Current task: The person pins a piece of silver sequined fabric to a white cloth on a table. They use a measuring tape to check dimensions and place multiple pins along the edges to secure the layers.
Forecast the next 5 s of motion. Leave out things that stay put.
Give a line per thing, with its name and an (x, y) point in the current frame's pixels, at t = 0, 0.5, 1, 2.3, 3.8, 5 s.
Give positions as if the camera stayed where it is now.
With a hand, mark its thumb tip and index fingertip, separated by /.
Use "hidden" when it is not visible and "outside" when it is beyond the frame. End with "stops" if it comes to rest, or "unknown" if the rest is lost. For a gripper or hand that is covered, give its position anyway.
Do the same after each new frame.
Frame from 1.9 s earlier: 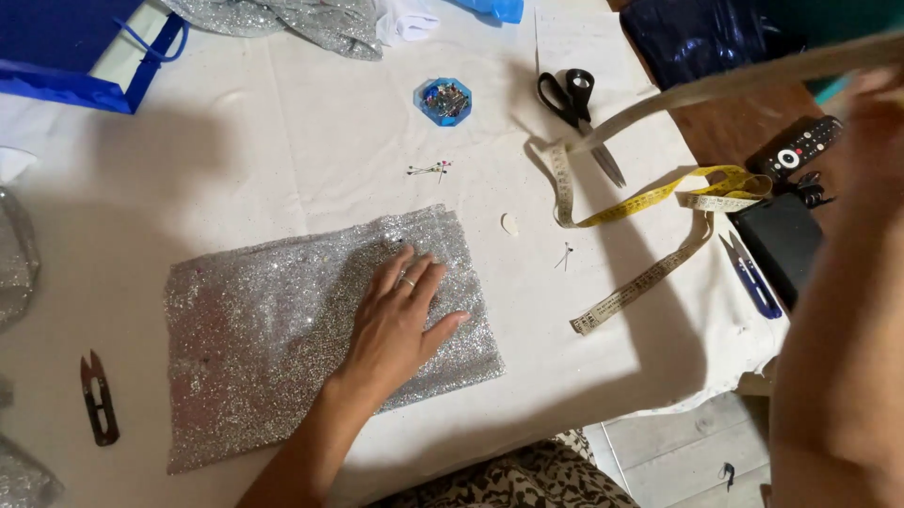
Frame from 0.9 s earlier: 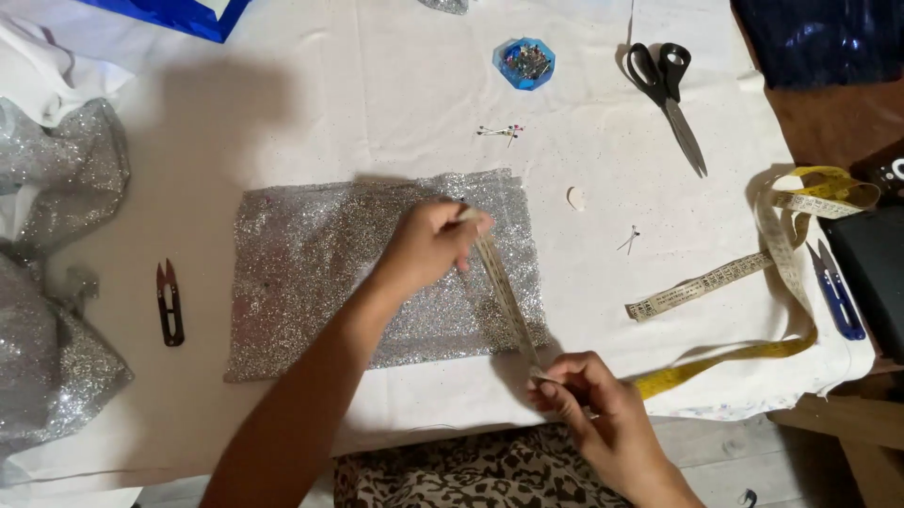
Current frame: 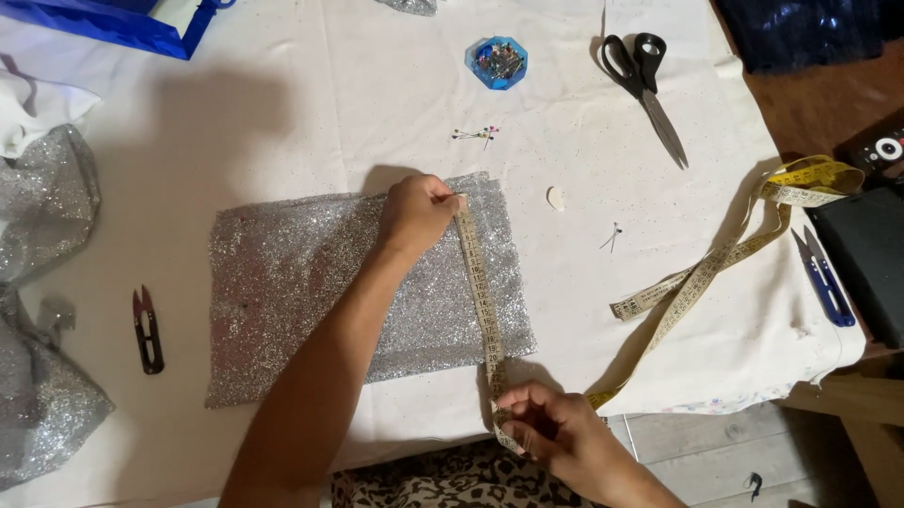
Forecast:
right hand: (506, 431)/(496, 413) (506, 430)/(495, 399) (508, 429)/(498, 397) (508, 430)/(496, 387) (507, 429)/(495, 389) (560, 396)/(537, 378)

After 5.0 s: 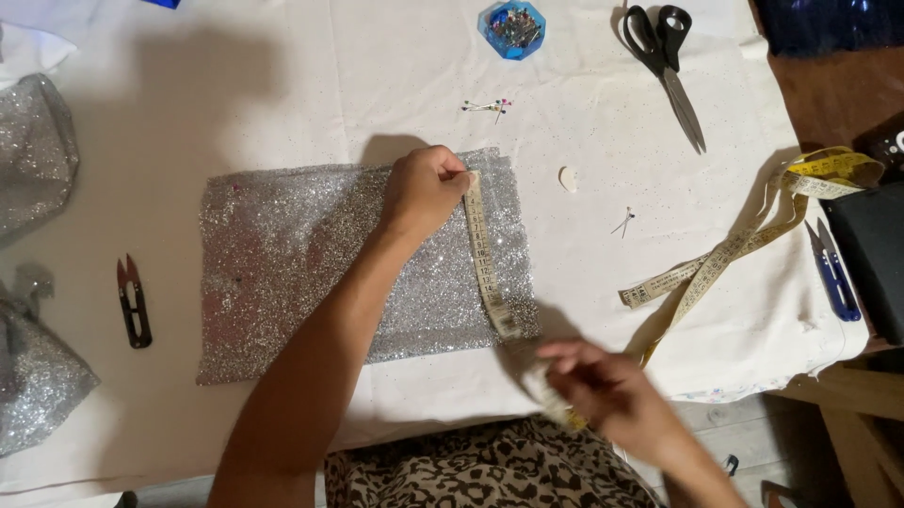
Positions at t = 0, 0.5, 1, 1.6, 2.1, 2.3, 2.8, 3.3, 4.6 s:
yellow and white measuring tape: (699, 282) (753, 200) (759, 175) stops
small white tailor's chalk: (568, 178) (568, 178) (557, 177) hidden hidden hidden hidden hidden (499, 204)
left hand: (468, 177)/(468, 181) (484, 204)/(482, 165) (508, 250)/(493, 163) (510, 248)/(500, 164) (511, 250)/(496, 171) (511, 250)/(495, 165) (507, 237)/(494, 206) (508, 237)/(493, 209) (504, 242)/(496, 177)
right hand: (566, 383)/(543, 363) (739, 137)/(761, 119) (559, 182)/(563, 167) (508, 199)/(505, 195) (501, 204)/(500, 194) (502, 195)/(499, 191) (499, 191)/(499, 187) (498, 164)/(497, 162) (505, 215)/(502, 203)

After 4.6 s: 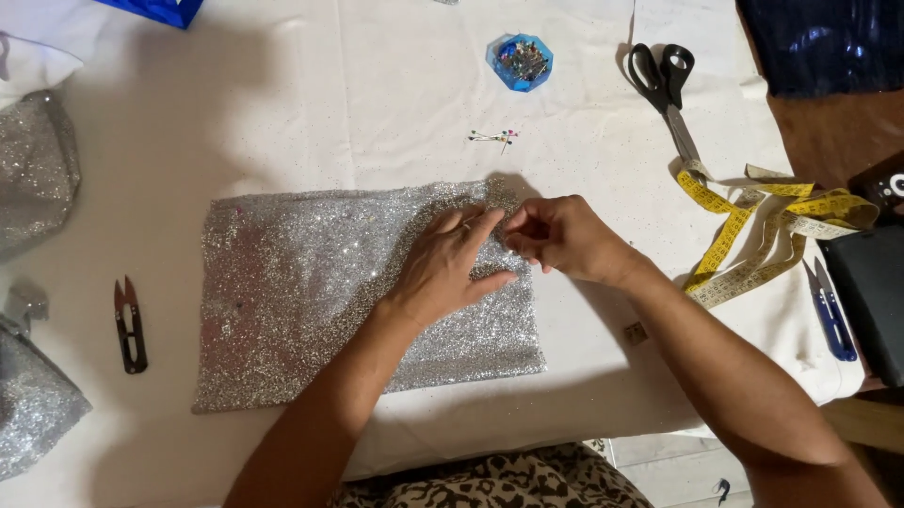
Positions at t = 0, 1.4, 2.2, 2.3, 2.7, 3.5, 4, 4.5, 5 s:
small white tailor's chalk: (506, 237) (555, 257) (527, 246) (525, 242) (514, 245) hidden hidden hidden hidden
left hand: (511, 276)/(505, 212) (518, 317)/(503, 274) (538, 325)/(514, 272) (538, 327)/(515, 272) (536, 325)/(516, 273) (535, 324)/(515, 275) (538, 325)/(515, 274) (537, 329)/(516, 274) (539, 334)/(515, 280)
right hand: (512, 249)/(509, 237) (563, 267)/(547, 251) (536, 257)/(529, 248) (530, 246)/(521, 240) (520, 255)/(510, 246) (509, 251)/(507, 246) (510, 255)/(508, 253) (520, 254)/(517, 256) (517, 259)/(512, 261)

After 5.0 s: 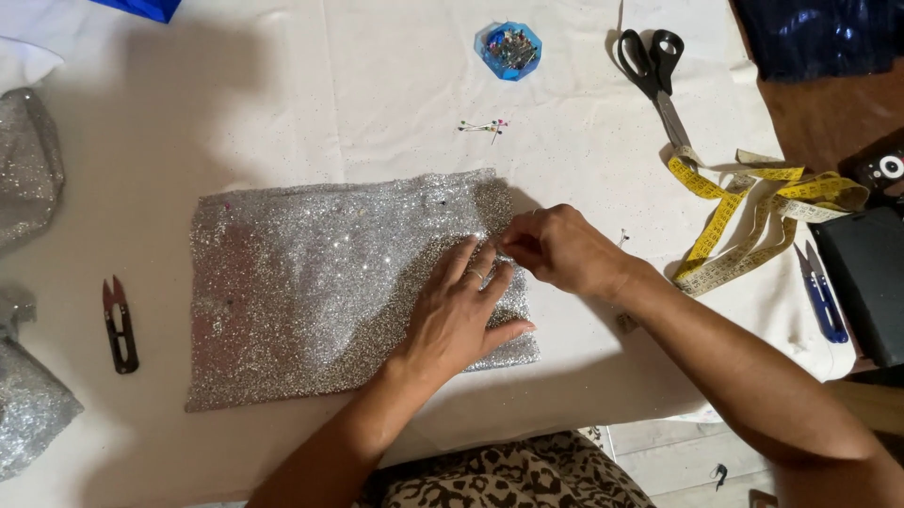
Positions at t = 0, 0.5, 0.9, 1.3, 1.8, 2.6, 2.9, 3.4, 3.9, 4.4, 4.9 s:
small white tailor's chalk: hidden (516, 245) (519, 248) (522, 251) (526, 255) hidden hidden hidden hidden hidden (569, 125)
left hand: (532, 322)/(507, 269) (531, 323)/(507, 269) (529, 323)/(509, 268) (530, 321)/(508, 268) (528, 322)/(508, 268) (528, 321)/(508, 267) (529, 323)/(508, 266) (535, 308)/(497, 244) (529, 281)/(491, 218) (528, 280)/(493, 222) (504, 248)/(467, 178)
right hand: (508, 247)/(503, 249) (518, 247)/(513, 246) (517, 261)/(513, 261) (516, 261)/(510, 258) (529, 257)/(525, 259) (506, 252)/(501, 242) (504, 230)/(499, 222) (498, 225)/(494, 220) (494, 200)/(490, 198) (487, 174)/(487, 171) (577, 132)/(567, 124)

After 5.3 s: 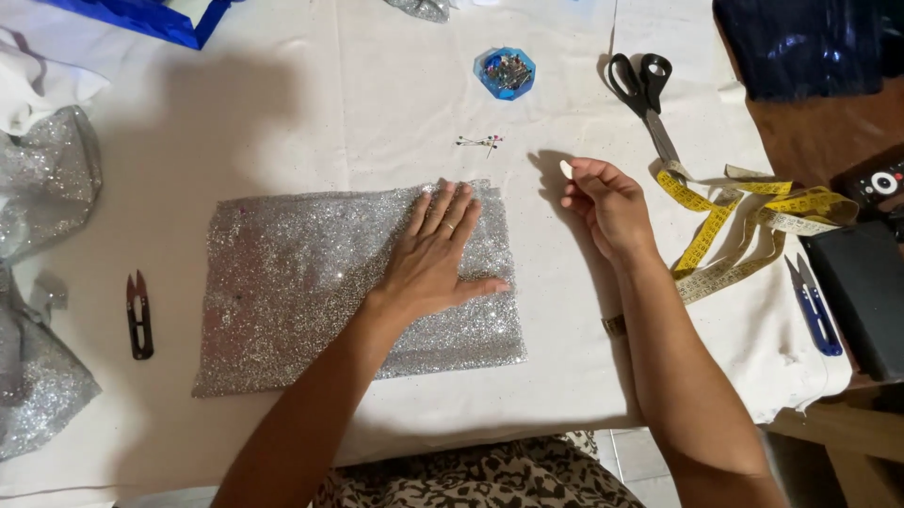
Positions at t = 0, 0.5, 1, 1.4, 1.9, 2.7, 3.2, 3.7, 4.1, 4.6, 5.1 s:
small white tailor's chalk: (566, 169) (561, 202) (511, 265) hidden hidden (511, 284) (512, 292) (512, 300) (513, 306) hidden hidden
left hand: (510, 283)/(476, 204) (506, 306)/(499, 232) (501, 332)/(511, 288) (502, 332)/(513, 285) (502, 331)/(513, 286) (506, 336)/(513, 254) (509, 345)/(512, 250) (507, 347)/(512, 254) (515, 349)/(519, 255) (512, 357)/(514, 266) (511, 358)/(512, 268)
right hand: (577, 173)/(570, 165) (559, 211)/(555, 205) (517, 273)/(517, 273) (515, 274)/(515, 270) (515, 276)/(514, 275) (516, 291)/(516, 288) (513, 293)/(514, 293) (513, 295)/(510, 294) (515, 310)/(515, 309) (506, 312)/(510, 312) (510, 318)/(512, 318)

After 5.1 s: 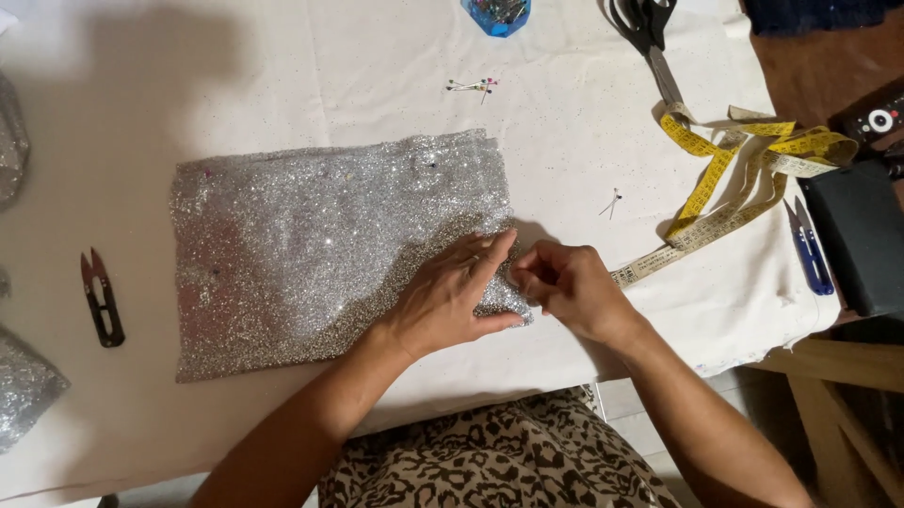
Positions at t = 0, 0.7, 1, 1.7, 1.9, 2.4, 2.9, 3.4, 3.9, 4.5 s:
small white tailor's chalk: hidden hidden hidden hidden hidden (516, 315) (543, 313) (570, 311) (597, 308) (585, 322)
left hand: (518, 322)/(519, 228) (512, 324)/(523, 248) (512, 324)/(523, 249) (513, 325)/(523, 249) (513, 324)/(523, 249) (510, 328)/(522, 251) (495, 323)/(518, 252) (497, 324)/(521, 253) (498, 324)/(516, 253) (552, 426)/(523, 323)
right hand: (516, 282)/(517, 281) (518, 299)/(521, 296) (516, 299)/(520, 297) (515, 303)/(516, 301) (516, 302)/(516, 300) (512, 320)/(514, 323) (508, 336)/(508, 334) (508, 342)/(508, 341) (604, 322)/(592, 306) (600, 332)/(588, 325)

